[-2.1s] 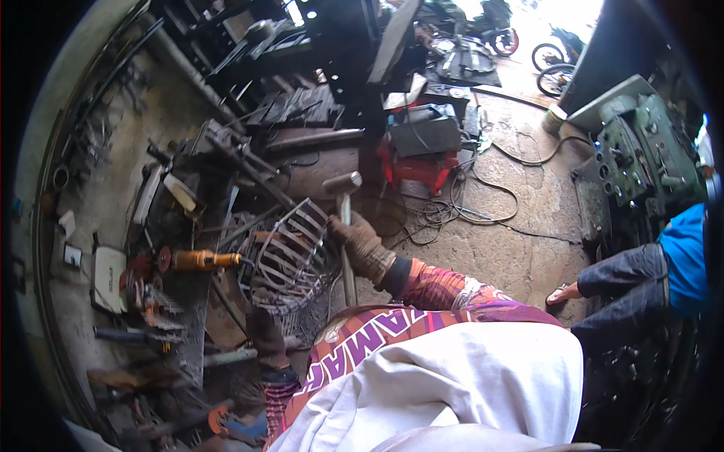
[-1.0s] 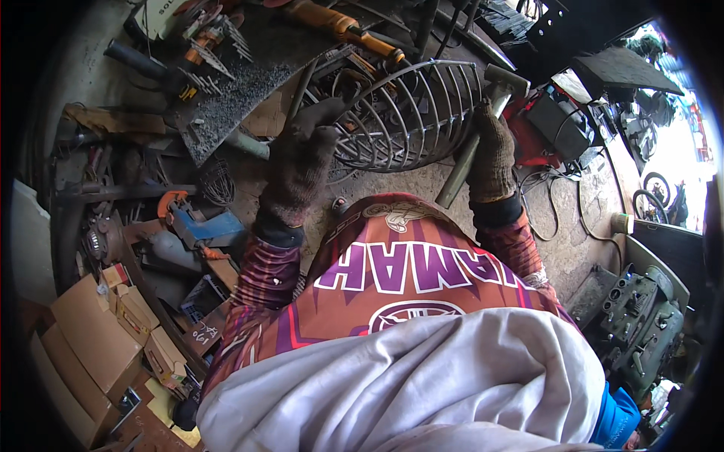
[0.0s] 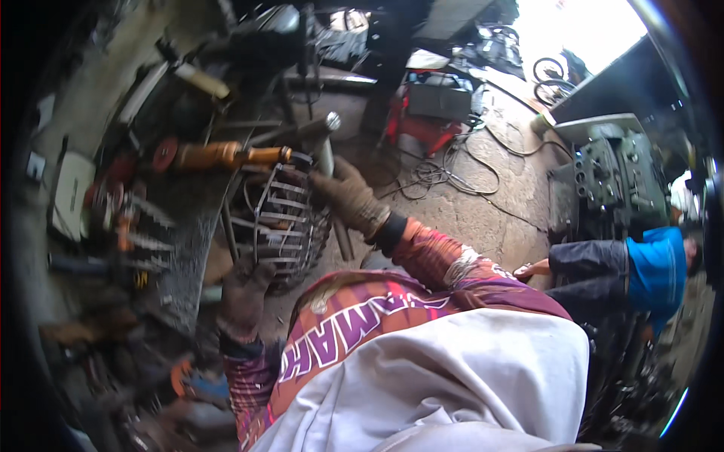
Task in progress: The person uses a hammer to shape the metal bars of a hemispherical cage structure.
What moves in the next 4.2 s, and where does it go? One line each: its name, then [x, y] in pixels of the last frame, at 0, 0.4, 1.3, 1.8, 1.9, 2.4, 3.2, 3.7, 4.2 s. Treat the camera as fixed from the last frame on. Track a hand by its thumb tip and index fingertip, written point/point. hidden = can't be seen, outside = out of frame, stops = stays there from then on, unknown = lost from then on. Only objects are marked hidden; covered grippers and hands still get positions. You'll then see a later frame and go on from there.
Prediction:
hemispherical metal bar cage: [288, 224] [303, 201] [302, 176] [287, 194] [287, 196] [287, 199] [270, 219] [267, 220] [262, 221]
steel hammer with cylindrical head: [324, 149] [335, 131] [360, 150] [331, 190] [330, 189] [333, 193] [320, 193] [305, 207] [325, 195]
left hand: [269, 262]/[277, 252] [283, 222]/[289, 220] [279, 211]/[290, 211] [278, 212]/[287, 205] [276, 214]/[286, 206] [270, 220]/[280, 213] [248, 230]/[252, 239] [243, 230]/[252, 231] [235, 230]/[242, 231]
right hand: [311, 173]/[312, 167] [325, 151]/[324, 149] [353, 178]/[346, 160] [341, 220]/[329, 201] [340, 220]/[328, 201] [342, 222]/[332, 205] [332, 227]/[321, 206] [322, 236]/[310, 212] [331, 236]/[315, 212]

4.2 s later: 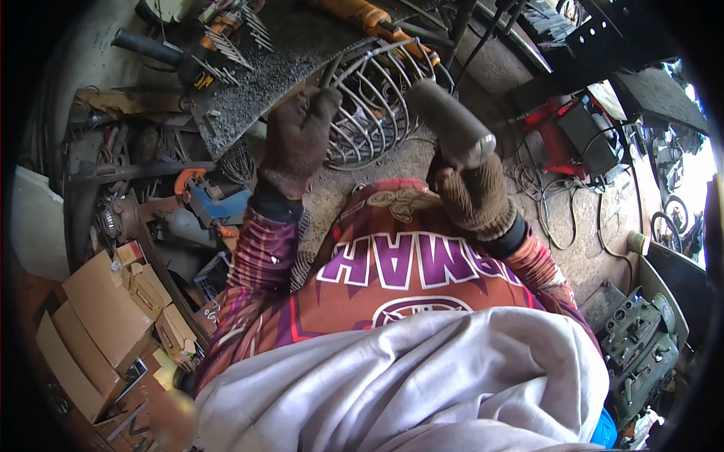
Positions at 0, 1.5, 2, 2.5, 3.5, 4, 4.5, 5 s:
hemispherical metal bar cage: [371, 106] [368, 94] [369, 104] [373, 88] [415, 110] stops
steel hammer with cylindrical head: [456, 136] [418, 110] [411, 113] [446, 110] [543, 104] [540, 115] [534, 117] [510, 102]
left hand: [335, 94]/[341, 100] [344, 86]/[343, 98] [348, 91]/[355, 105] [336, 93]/[339, 109] [344, 102]/[357, 103] [358, 92]/[370, 93] [362, 93]/[369, 97] [362, 96]/[363, 106]
right hand: [428, 179]/[432, 141] [419, 160]/[424, 121] [412, 156]/[422, 112] [425, 151]/[437, 118] [504, 109]/[502, 90] [491, 125]/[500, 115] [486, 124]/[497, 116] [471, 116]/[487, 99]

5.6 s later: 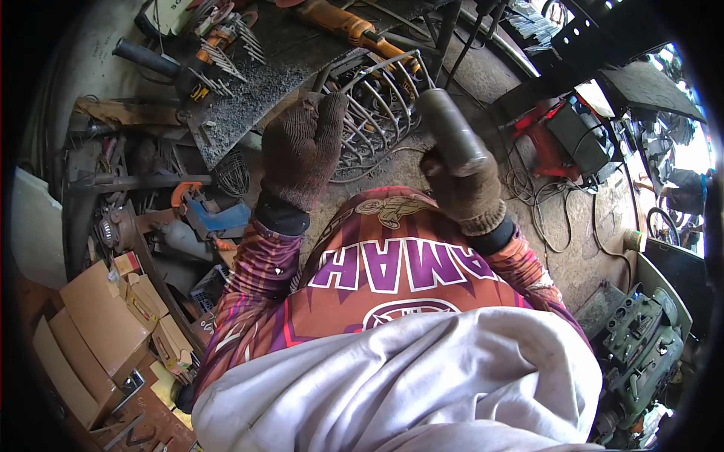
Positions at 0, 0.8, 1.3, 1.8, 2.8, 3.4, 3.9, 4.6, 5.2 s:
hemispherical metal bar cage: [376, 113] [365, 101] [366, 111] [367, 119] [378, 114] [395, 124] [395, 119] [366, 117] [372, 118]
steel hammer with cylindrical head: [454, 138] [431, 124] [439, 139] [422, 122] [484, 96] [500, 105] [501, 105] [421, 131] [428, 139]
left hand: [336, 100]/[330, 103] [338, 91]/[330, 98] [344, 97]/[332, 101] [331, 96]/[329, 111] [320, 102]/[332, 111] [349, 100]/[360, 101] [355, 100]/[362, 109] [339, 104]/[330, 110] [349, 99]/[335, 110]
right hand: [418, 160]/[437, 118] [407, 159]/[415, 124] [402, 163]/[418, 112] [405, 150]/[420, 119] [456, 116]/[464, 98] [473, 111]/[467, 106] [471, 108]/[466, 96] [406, 155]/[418, 112] [414, 159]/[428, 113]

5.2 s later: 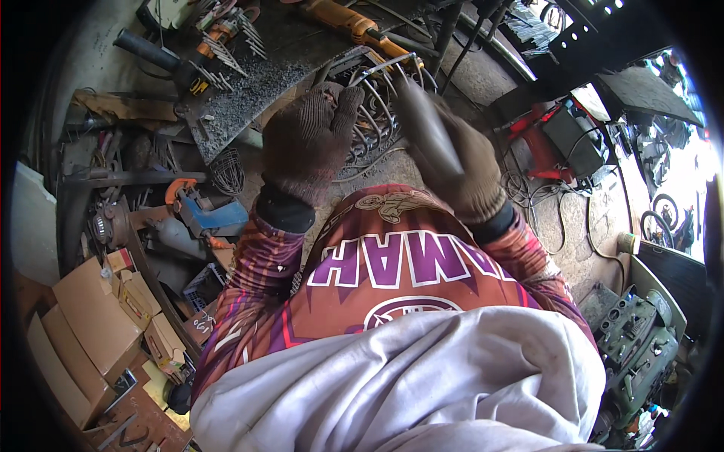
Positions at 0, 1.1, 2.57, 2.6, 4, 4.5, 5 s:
hemispherical metal bar cage: [376, 113] [365, 115] [365, 106] [361, 110] [362, 91] [360, 110] [376, 108]
steel hammer with cylindrical head: [430, 136] [413, 115] [413, 108] [408, 115] [407, 95] [417, 136] [470, 89]
left hand: [354, 93]/[339, 104] [343, 92]/[329, 102] [345, 81]/[325, 93] [345, 82]/[325, 94] [348, 80]/[331, 89] [347, 85]/[334, 92] [322, 93]/[325, 99]
right hand: [416, 155]/[431, 109] [410, 134]/[424, 98] [416, 116]/[425, 86] [414, 123]/[423, 92] [421, 124]/[425, 94] [417, 142]/[422, 97] [446, 109]/[452, 92]

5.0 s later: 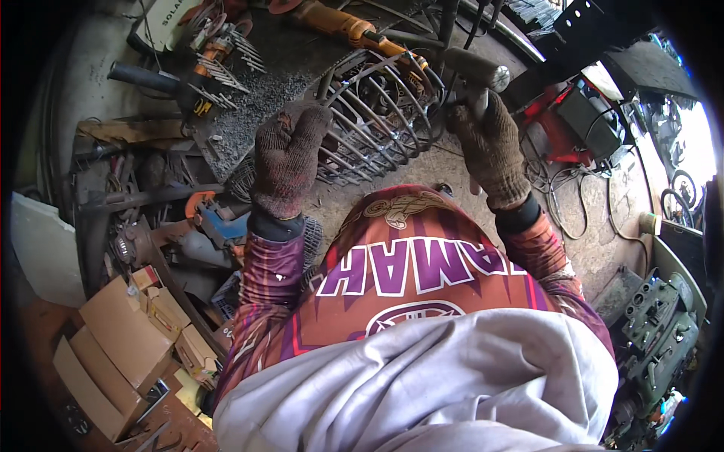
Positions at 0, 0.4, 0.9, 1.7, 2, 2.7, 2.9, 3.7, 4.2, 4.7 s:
hemispherical metal bar cage: [379, 120] [398, 118] [408, 121] [401, 130] [405, 129] [403, 129] [408, 134] [418, 130] [418, 123] [416, 137]
steel hammer with cylindrical head: [476, 88] [493, 92] [506, 97] [502, 102] [504, 104] [470, 152] [450, 144] [478, 153] [530, 225] [522, 131]
left hand: [321, 111]/[326, 116] [346, 110]/[352, 108] [363, 112]/[373, 102] [365, 108]/[374, 104] [366, 106]/[375, 102] [369, 115]/[364, 112] [383, 122]/[376, 115] [387, 116]/[374, 122] [385, 106]/[370, 118] [360, 109]/[368, 120]
right hand: [453, 113]/[458, 93] [473, 107]/[462, 92] [477, 107]/[470, 91] [472, 114]/[469, 108] [473, 117]/[471, 109] [445, 165]/[451, 121] [433, 165]/[440, 129] [456, 177]/[468, 141] [468, 187]/[470, 147] [489, 140]/[504, 107]

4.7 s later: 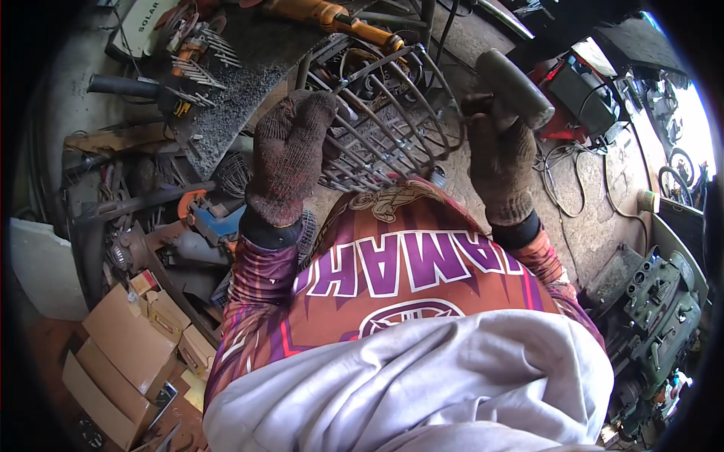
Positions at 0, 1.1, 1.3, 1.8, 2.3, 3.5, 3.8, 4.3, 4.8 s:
hemispherical metal bar cage: [390, 120] [389, 118] [390, 119] [395, 110] [392, 114] [364, 104] [364, 101] [360, 100] [360, 106]
steel hammer with cylindrical head: [507, 106] [499, 105] [495, 104] [499, 94] [492, 93] [483, 113] [482, 102] [458, 91] [450, 95]
left hand: [327, 96]/[339, 106] [364, 75]/[371, 74] [367, 79]/[372, 78] [343, 92]/[350, 97] [332, 93]/[342, 101] [317, 94]/[320, 97] [293, 92]/[308, 95] [318, 96]/[320, 98] [319, 97]/[322, 102]
right hand: [472, 117]/[487, 82] [461, 119]/[465, 104] [457, 122]/[463, 107] [466, 105]/[467, 96] [463, 105]/[457, 95] [470, 134]/[451, 119] [475, 122]/[456, 116] [458, 117]/[434, 101] [450, 119]/[428, 113]

